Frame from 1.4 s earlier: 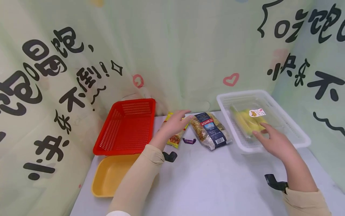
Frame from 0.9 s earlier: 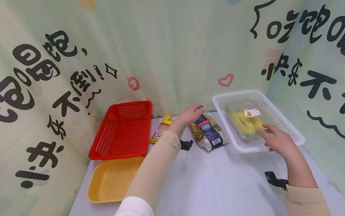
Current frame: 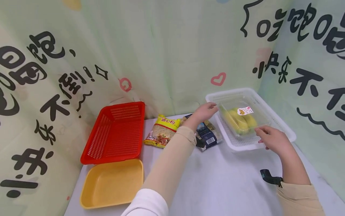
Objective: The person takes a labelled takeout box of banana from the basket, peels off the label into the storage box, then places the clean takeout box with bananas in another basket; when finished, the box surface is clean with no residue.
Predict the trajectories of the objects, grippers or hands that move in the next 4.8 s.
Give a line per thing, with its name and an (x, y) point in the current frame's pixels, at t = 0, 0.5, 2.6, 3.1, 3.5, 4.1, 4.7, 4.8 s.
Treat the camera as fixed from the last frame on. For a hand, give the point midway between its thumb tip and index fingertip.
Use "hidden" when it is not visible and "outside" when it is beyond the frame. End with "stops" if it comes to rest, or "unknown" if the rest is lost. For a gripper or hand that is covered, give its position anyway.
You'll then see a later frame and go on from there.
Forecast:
clear plastic takeout box of bananas: (241, 118) (241, 118) (246, 112) (244, 108) (239, 107) (218, 110) (199, 127) (197, 130)
white sticker label with banana picture: (245, 111) (245, 111) (247, 105) (247, 100) (242, 98) (219, 102) (200, 119) (198, 122)
left hand: (221, 106) (230, 103) (232, 105) (232, 100) (226, 99) (204, 102) (185, 117) (182, 120)
right hand: (257, 129) (268, 124) (270, 115) (272, 111) (268, 110) (245, 115) (227, 117) (224, 115)

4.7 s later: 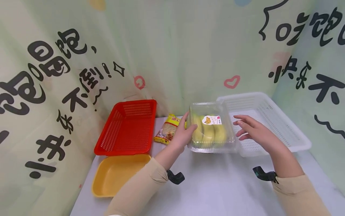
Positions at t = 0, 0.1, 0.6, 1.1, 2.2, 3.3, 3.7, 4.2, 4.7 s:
clear plastic takeout box of bananas: (210, 128) (208, 131) (201, 140) (201, 147) (199, 148) (191, 146) (191, 147) (190, 148) (191, 150)
white sticker label with banana picture: (212, 120) (209, 123) (202, 133) (201, 139) (201, 140) (192, 139) (191, 142) (189, 143) (189, 145)
left hand: (196, 117) (194, 119) (186, 129) (184, 133) (173, 142) (169, 141) (169, 139) (168, 137) (169, 136)
right hand: (239, 120) (236, 118) (219, 112) (210, 117) (218, 121) (217, 125) (217, 129) (213, 126) (210, 127)

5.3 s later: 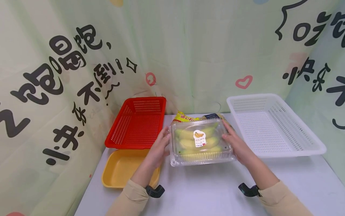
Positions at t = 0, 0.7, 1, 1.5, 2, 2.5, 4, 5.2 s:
clear plastic takeout box of bananas: (201, 143) (199, 145) (199, 147) (200, 156) (199, 160) stops
white sticker label with banana picture: (199, 139) (198, 142) (198, 144) (199, 152) (198, 157) stops
left hand: (174, 129) (177, 133) (178, 136) (179, 143) (180, 149) stops

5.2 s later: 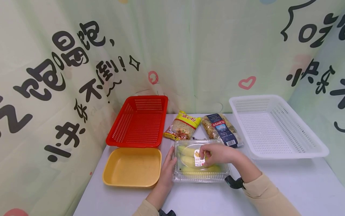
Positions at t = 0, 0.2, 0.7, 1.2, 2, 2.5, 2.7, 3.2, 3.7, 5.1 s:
white sticker label with banana picture: (199, 158) (199, 158) (198, 157) (198, 156) (199, 154) (199, 154) (199, 154) (198, 154) (199, 152) (200, 150)
right hand: (207, 161) (207, 161) (206, 159) (203, 155) (205, 151) (204, 153) (204, 153) (205, 155) (205, 153) (208, 149)

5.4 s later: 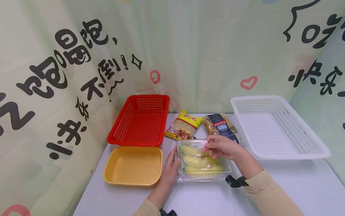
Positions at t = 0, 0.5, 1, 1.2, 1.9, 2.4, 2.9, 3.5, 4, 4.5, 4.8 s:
white sticker label with banana picture: (204, 148) (203, 144) (202, 145) (202, 144) (204, 138) (206, 143) (206, 142) (207, 143) (208, 147) (208, 145) (204, 145)

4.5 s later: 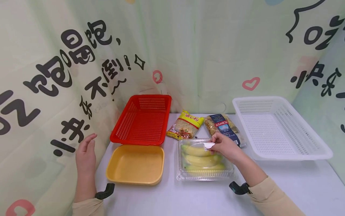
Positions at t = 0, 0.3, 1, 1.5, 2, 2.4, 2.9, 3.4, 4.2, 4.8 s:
white sticker label with banana picture: (209, 145) (206, 144) (204, 144) (204, 141) (207, 141) (207, 141) (206, 139) (203, 138) (180, 142) (163, 148)
left hand: (101, 136) (99, 142) (107, 146) (110, 146) (114, 147) (116, 148) (120, 148) stops
right hand: (214, 143) (213, 143) (212, 143) (210, 139) (214, 139) (211, 138) (210, 138) (207, 136) (186, 140) (170, 145)

